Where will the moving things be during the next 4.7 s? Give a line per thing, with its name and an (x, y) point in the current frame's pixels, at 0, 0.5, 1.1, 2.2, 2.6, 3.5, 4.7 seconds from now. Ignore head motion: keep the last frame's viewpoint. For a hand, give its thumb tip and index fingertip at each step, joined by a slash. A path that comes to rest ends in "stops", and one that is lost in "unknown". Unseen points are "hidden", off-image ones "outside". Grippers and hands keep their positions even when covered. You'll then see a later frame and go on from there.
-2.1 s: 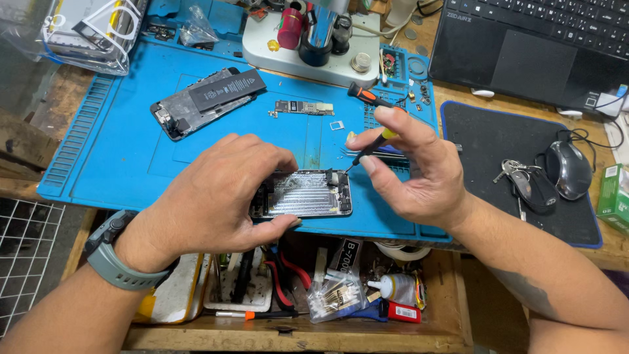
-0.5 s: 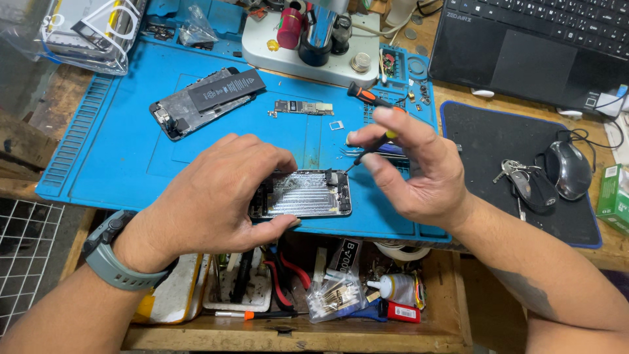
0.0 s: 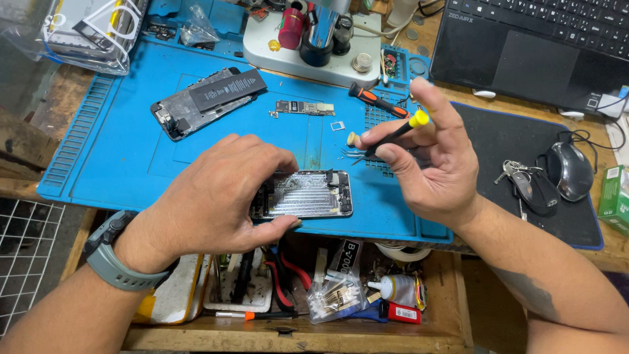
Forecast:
black screwdriver with yellow cap: (391, 137) (376, 143) (390, 135) (394, 170) (383, 167) (374, 158) (383, 174)
right hand: (382, 155)/(416, 93) (369, 160)/(385, 110) (382, 152)/(399, 103) (390, 179)/(414, 148) (369, 178)/(388, 150) (358, 172)/(364, 141) (367, 186)/(393, 163)

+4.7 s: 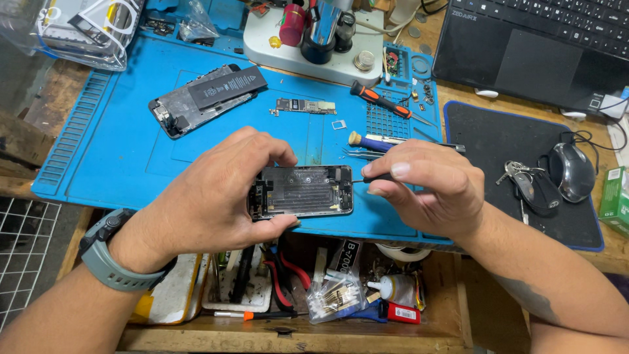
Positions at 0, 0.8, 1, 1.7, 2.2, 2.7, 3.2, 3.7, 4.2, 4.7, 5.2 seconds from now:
black screwdriver with yellow cap: (388, 176) (381, 172) (381, 166) (377, 160) (375, 165) (373, 168) (369, 166) (368, 166) (370, 166) (379, 169) (377, 173)
right hand: (372, 187)/(399, 165) (361, 185)/(384, 159) (363, 180)/(381, 153) (364, 170)/(371, 139) (360, 177)/(368, 156) (357, 176)/(369, 152) (362, 179)/(364, 154) (363, 175)/(364, 157) (360, 174)/(366, 153) (358, 183)/(371, 157) (354, 186)/(363, 158)

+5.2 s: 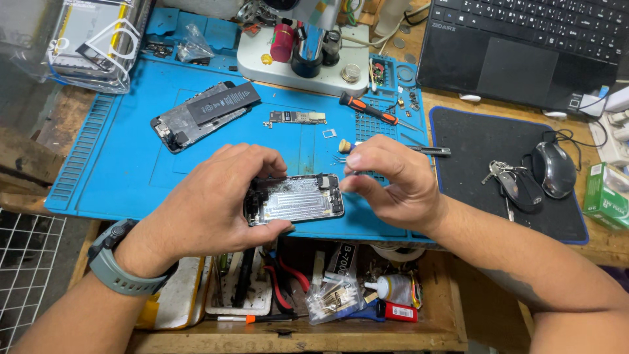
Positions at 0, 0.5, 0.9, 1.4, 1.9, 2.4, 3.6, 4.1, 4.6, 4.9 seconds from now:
black screwdriver with yellow cap: (364, 173) (434, 113) (441, 100) (440, 113) (435, 113) (433, 123) (413, 161) (380, 194) (377, 196) (370, 206)
left hand: (285, 228)/(279, 173) (285, 228)/(283, 166) (288, 227)/(284, 160) (288, 225)/(285, 160) (289, 226)/(286, 161) (289, 225)/(285, 161) (287, 225)/(284, 162) stops
right hand: (344, 186)/(349, 159) (429, 120)/(467, 66) (443, 103)/(445, 87) (445, 112)/(446, 104) (439, 111)/(441, 103) (440, 123)/(438, 117) (415, 172)/(425, 147) (376, 206)/(388, 172) (369, 210)/(380, 179) (358, 228)/(372, 194)

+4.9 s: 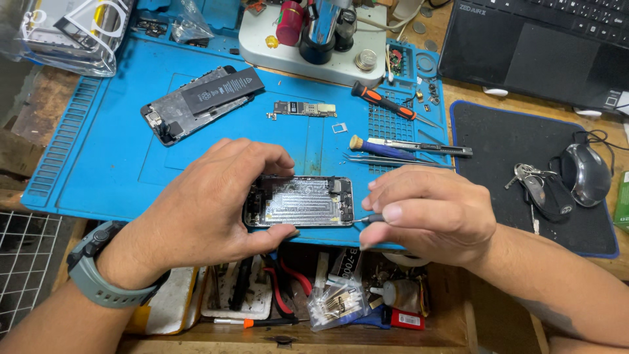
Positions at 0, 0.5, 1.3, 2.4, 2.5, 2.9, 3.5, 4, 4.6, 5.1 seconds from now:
open phone housing with silver interior: (298, 202) (309, 219) (303, 201) (296, 198) stops
black screwdriver with yellow cap: (382, 216) (391, 227) (380, 208) (375, 218) (378, 210) (377, 217) (382, 204) stops
left hand: (289, 233)/(287, 167) (296, 246)/(296, 187) (292, 230)/(289, 190) (323, 264)/(332, 235) (323, 261)/(337, 232) (328, 260)/(351, 223) (328, 261)/(352, 222) (334, 244)/(328, 212) (334, 244)/(324, 217) (333, 245)/(323, 220)
right hand: (368, 238)/(387, 205) (385, 239)/(393, 212) (371, 224)/(379, 195) (366, 230)/(387, 198) (371, 226)/(391, 200) (368, 224)/(396, 194) (376, 220)/(401, 184) (388, 214)/(417, 183) (383, 215)/(406, 183) (380, 215)/(401, 185)

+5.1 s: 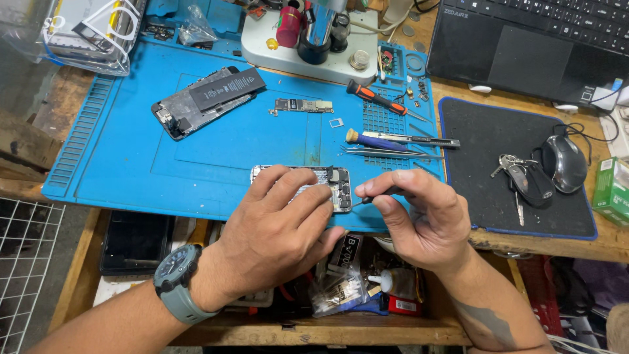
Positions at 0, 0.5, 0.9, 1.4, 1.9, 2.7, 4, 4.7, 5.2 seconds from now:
black screwdriver with yellow cap: (384, 193) (382, 192) (387, 197) (398, 209) (401, 174) (401, 195) stops
curved metal tweezers: (389, 153) (389, 153) (389, 153) (389, 153) (389, 153) (382, 154) (380, 171) stops
silver and black utility knife: (411, 139) (411, 139) (411, 139) (411, 139) (411, 139) (386, 131) (392, 130) stops
left hand: (335, 232)/(327, 207) (335, 230)/(326, 208) (340, 226)/(332, 203) (343, 214)/(339, 204) (303, 153)/(305, 149) (309, 215)/(316, 152) (300, 220)/(311, 159) (302, 220)/(308, 164) (301, 222)/(305, 164)
right hand: (379, 203)/(398, 171) (381, 202)/(400, 169) (393, 207)/(429, 178) (397, 214)/(437, 186) (392, 183)/(383, 162) (385, 164)/(389, 152) (383, 176)/(391, 165) (386, 180)/(394, 169) (384, 180)/(394, 171)

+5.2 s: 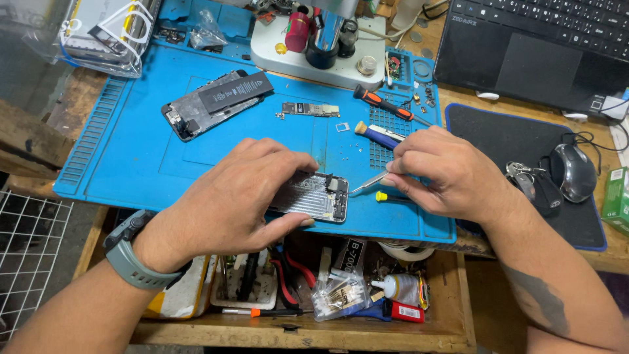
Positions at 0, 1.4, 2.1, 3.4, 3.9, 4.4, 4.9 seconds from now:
open phone housing with silver interior: (298, 195) (304, 197) (330, 153) (301, 190) stops
curved metal tweezers: (382, 176) (400, 180) (389, 169) (404, 150) (394, 169) (392, 169) (399, 177)
left hand: (305, 225)/(310, 168) (305, 227)/(311, 167) (328, 171)/(322, 126) (294, 219)/(314, 154) (288, 218)/(315, 158) (286, 219)/(312, 161) (288, 222)/(311, 163)
right hand: (389, 185)/(399, 177) (394, 187)/(410, 170) (363, 185)/(371, 147) (395, 161)/(408, 146) (387, 186)/(401, 163) (388, 187)/(402, 163) (393, 190)/(414, 173)

